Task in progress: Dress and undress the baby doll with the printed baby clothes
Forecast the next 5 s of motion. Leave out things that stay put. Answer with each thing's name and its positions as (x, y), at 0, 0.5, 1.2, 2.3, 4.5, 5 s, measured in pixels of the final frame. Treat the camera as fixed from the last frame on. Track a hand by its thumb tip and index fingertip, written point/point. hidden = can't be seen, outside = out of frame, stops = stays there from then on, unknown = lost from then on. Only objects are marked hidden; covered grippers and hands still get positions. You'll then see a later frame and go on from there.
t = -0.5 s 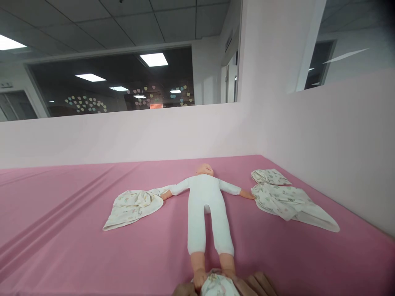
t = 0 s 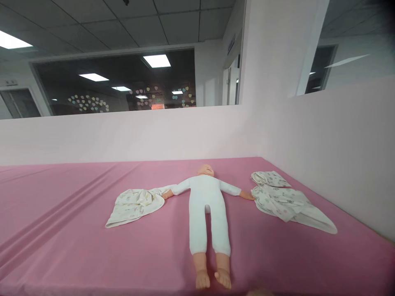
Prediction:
bear-print baby pants: hidden (224, 285) (224, 241) (246, 229) hidden (89, 246)
white green-print baby shirt: (288, 206) (288, 206) (288, 206) (288, 206) (297, 198) (279, 187)

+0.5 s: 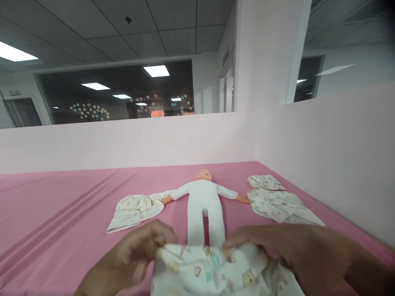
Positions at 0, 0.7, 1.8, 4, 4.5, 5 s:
bear-print baby pants: (216, 273) (211, 228) (228, 218) hidden (97, 244) (97, 244)
white green-print baby shirt: (282, 207) (282, 207) (282, 207) (290, 200) (270, 189) (223, 233)
left hand: outside/(171, 276) (177, 150)/(179, 152) (217, 202)/(203, 183) unknown
right hand: outside/(228, 262) (232, 156)/(229, 158) (210, 117)/(212, 108) (289, 199)/(283, 193) (277, 174)/(273, 170) (232, 207)/(241, 212)

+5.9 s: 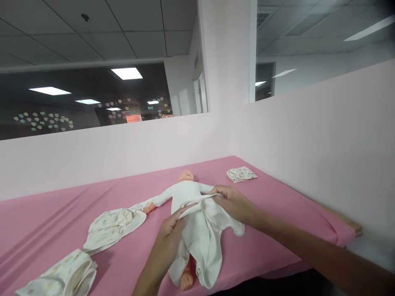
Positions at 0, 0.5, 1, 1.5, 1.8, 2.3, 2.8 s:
white green-print baby shirt: (204, 234) (201, 236) (199, 240) (194, 245) (196, 253) (204, 282) (167, 246)
left hand: (187, 214)/(195, 207) (135, 248)/(131, 242) (195, 216)/(196, 213) (168, 219)/(170, 225) (156, 236)/(157, 239) unknown
right hand: (215, 195)/(212, 201) (244, 210)/(244, 208) (213, 206)/(212, 210) (210, 201)/(215, 211) (222, 214)/(228, 223) (243, 225)/(252, 240) (202, 199)/(210, 204)

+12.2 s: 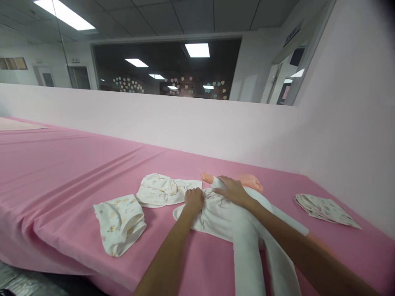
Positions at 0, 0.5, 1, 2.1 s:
white green-print baby shirt: (211, 215) (209, 208) (209, 211) (214, 203)
left hand: (201, 196)/(200, 195) (196, 176)/(197, 177) (225, 195)/(226, 193) (185, 187)/(187, 184)
right hand: (214, 189)/(215, 181) (213, 188)/(213, 185) (220, 184)/(215, 181) (235, 183)/(230, 185)

